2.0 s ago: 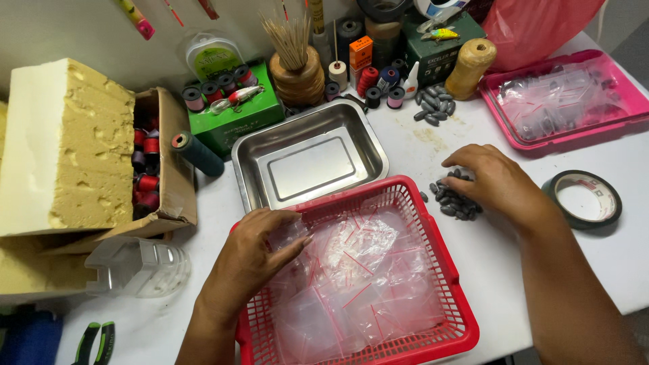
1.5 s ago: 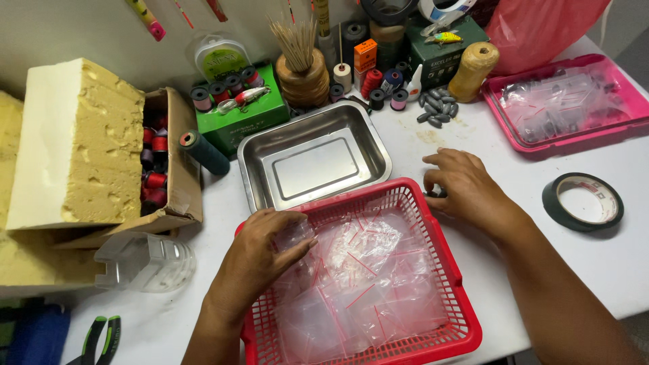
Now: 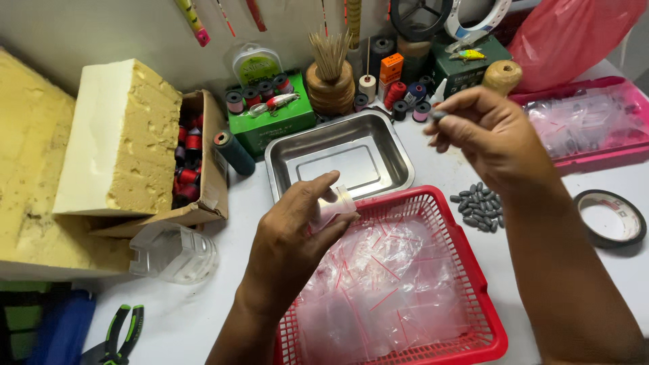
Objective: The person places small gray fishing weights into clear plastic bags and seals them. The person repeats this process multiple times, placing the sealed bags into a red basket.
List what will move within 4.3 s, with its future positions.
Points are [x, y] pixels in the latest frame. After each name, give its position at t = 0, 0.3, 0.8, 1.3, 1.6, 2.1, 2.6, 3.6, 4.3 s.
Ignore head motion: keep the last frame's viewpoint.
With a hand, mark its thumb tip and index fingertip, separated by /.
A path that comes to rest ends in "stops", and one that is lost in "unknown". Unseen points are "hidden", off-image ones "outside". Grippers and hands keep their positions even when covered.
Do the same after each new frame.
small clear zip bag: [334, 208] [338, 203] [345, 217] [347, 220] [353, 222] [356, 222] [358, 230] [360, 229] [373, 214]
gray oval fishing weight: [439, 116] [384, 172] [361, 218] [351, 222] [351, 227] [350, 228] hidden hidden hidden
left hand: [353, 220]/[336, 175] [358, 217]/[339, 181] [369, 230]/[353, 193] [366, 232]/[360, 198] [368, 235]/[369, 209] [368, 236]/[369, 214] [368, 242]/[362, 247] [373, 242]/[373, 247] [381, 230]/[386, 223]
right hand: [444, 121]/[440, 112] [391, 176]/[384, 166] [370, 222]/[360, 214] [360, 232]/[351, 229] [368, 230]/[354, 224] [374, 229]/[359, 226] [378, 238]/[370, 233] [375, 234]/[367, 233] [388, 225]/[387, 223]

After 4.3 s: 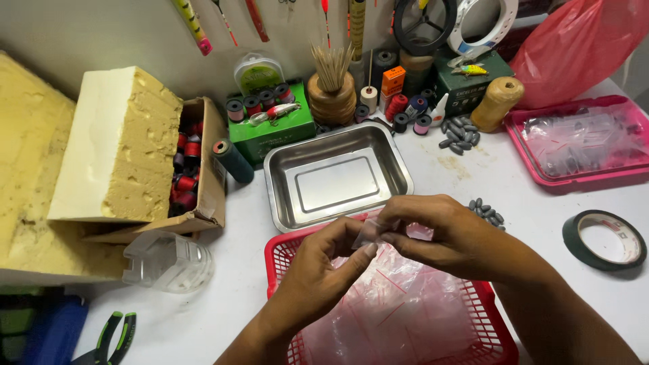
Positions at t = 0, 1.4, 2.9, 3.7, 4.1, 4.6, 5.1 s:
small clear zip bag: [369, 232] [368, 217] [356, 220] stops
left hand: [376, 249]/[381, 241] [358, 231]/[365, 221] [362, 229]/[369, 221] [354, 223]/[357, 217] [352, 224]/[355, 218] [346, 216]/[350, 212] [351, 220]/[351, 213]
right hand: [383, 244]/[383, 242] [373, 231]/[369, 219] [375, 216]/[367, 217] [371, 215]/[363, 213] [374, 214]/[366, 210] [372, 209]/[362, 205] [363, 220]/[357, 216]

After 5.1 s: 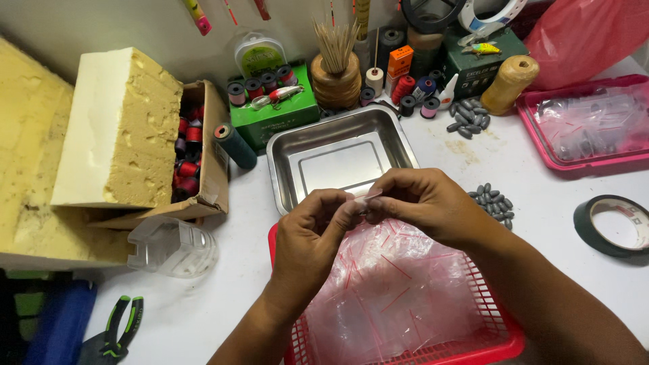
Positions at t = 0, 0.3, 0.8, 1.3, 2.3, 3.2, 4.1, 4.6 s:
left hand: [356, 205]/[356, 198] [362, 208]/[361, 196] [356, 204]/[358, 201] [356, 204]/[355, 192] [359, 203]/[363, 198] [355, 205]/[357, 197] [371, 217]/[365, 200] [357, 205]/[361, 197]

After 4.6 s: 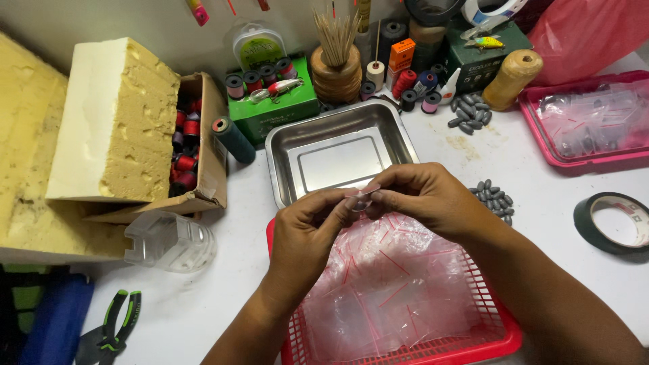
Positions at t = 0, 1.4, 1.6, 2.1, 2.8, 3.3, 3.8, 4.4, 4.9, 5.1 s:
left hand: [357, 201]/[360, 192] [361, 210]/[354, 195] [360, 212]/[355, 198] [365, 214]/[355, 188] [355, 199]/[359, 193] [360, 201]/[364, 197] [365, 206]/[364, 190] [363, 201]/[367, 195] [360, 200]/[366, 198] [357, 198]/[364, 199]
right hand: [370, 197]/[362, 193] [374, 196]/[366, 193] [372, 198]/[364, 195] [371, 200]/[363, 198] [371, 194]/[363, 190] [368, 204]/[361, 193] [369, 200]/[363, 194] [363, 210]/[357, 199] [372, 198]/[366, 197] [374, 198]/[368, 198]

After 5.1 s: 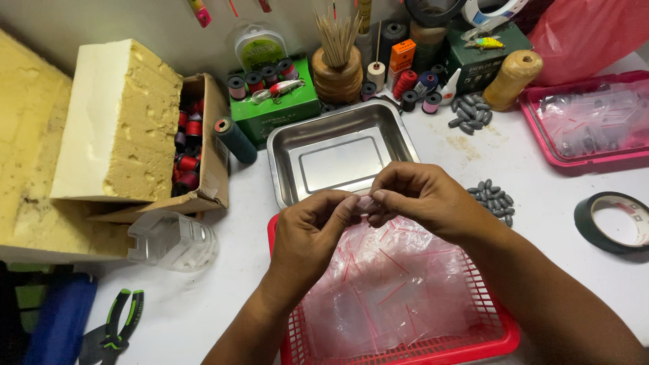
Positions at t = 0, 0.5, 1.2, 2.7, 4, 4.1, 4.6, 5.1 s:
left hand: [358, 197]/[365, 197] [363, 202]/[369, 201] [353, 196]/[362, 196] [365, 203]/[362, 192] [363, 207]/[361, 210] [361, 205]/[361, 208] [368, 209]/[363, 211] [367, 209]/[366, 209]
right hand: [374, 197]/[368, 197] [371, 206]/[367, 206] [377, 193]/[371, 195] [372, 198]/[366, 196] [369, 209]/[361, 207] [370, 206]/[362, 206] [364, 214]/[360, 210] [366, 214]/[362, 210]

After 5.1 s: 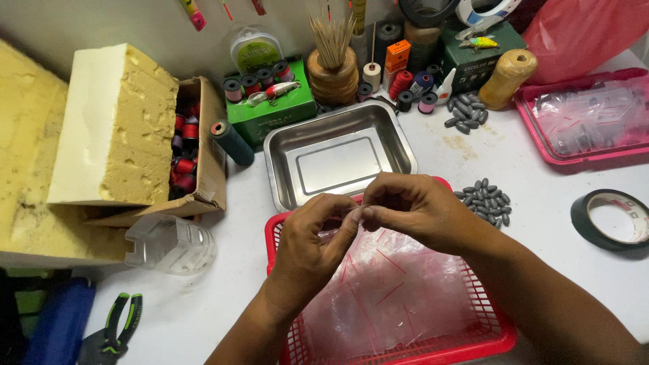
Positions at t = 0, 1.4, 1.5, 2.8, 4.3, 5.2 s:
small clear zip bag: [360, 214] [359, 204] [359, 204] [356, 205] [412, 184] [410, 163]
gray oval fishing weight: hidden hidden hidden hidden [410, 192] [416, 171]
left hand: [362, 210]/[362, 209] [352, 201]/[357, 201] [349, 201]/[355, 199] [361, 209]/[358, 203] [270, 196]/[271, 191] [302, 201]/[303, 194]
right hand: [362, 215]/[358, 211] [368, 199]/[362, 200] [370, 192]/[363, 196] [359, 210]/[358, 206] [413, 181]/[418, 185] [426, 150]/[419, 152]

